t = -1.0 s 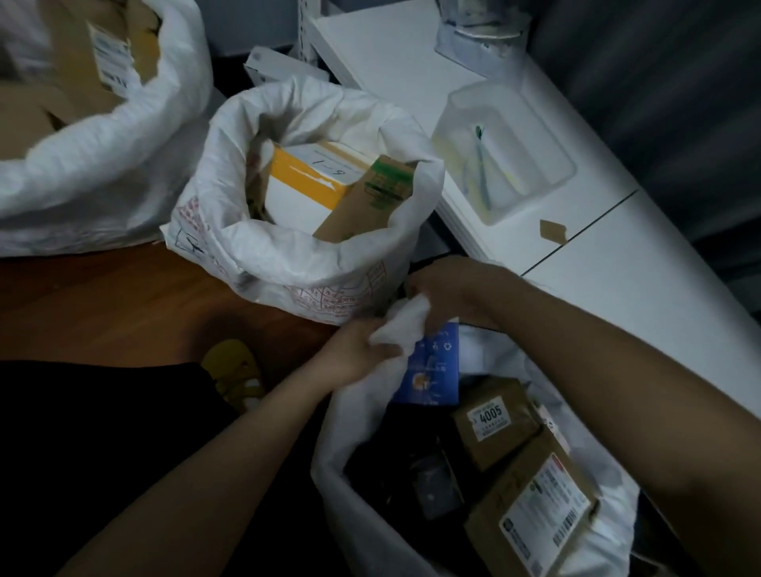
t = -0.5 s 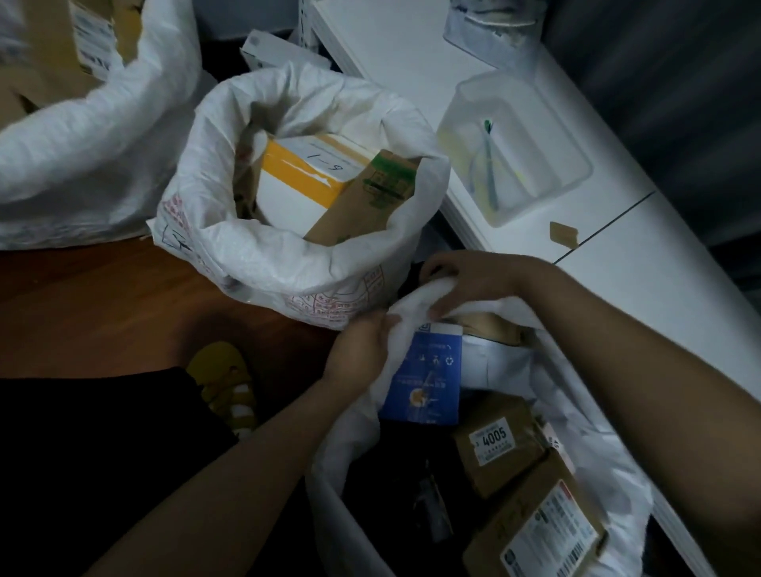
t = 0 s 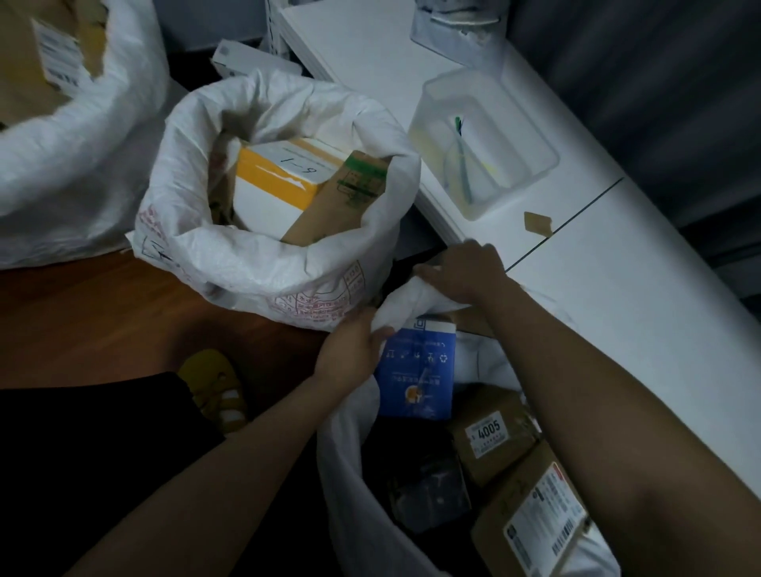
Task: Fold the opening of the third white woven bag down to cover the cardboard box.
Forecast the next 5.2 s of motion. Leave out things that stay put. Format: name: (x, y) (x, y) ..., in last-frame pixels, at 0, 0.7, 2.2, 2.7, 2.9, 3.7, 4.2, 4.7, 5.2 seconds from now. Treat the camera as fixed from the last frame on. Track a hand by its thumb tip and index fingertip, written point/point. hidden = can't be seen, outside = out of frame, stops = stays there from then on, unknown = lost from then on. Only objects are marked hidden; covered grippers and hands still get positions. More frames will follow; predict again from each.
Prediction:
white woven bag with blue, black and brown boxes: (466, 434) (476, 467) (477, 494) (482, 494) (484, 502) (487, 484) (482, 479) (487, 481) (474, 470)
left hand: (391, 326)/(380, 315) (335, 373)/(347, 386) (348, 437)/(355, 418) (377, 484)/(334, 423) (369, 479)/(347, 414) (379, 514)/(363, 450) (412, 521)/(369, 484) (389, 536)/(390, 490) (383, 490)/(354, 486)
right hand: (414, 262)/(440, 266) (397, 425)/(393, 408) outside/(383, 525) outside/(381, 565) outside outside outside outside outside

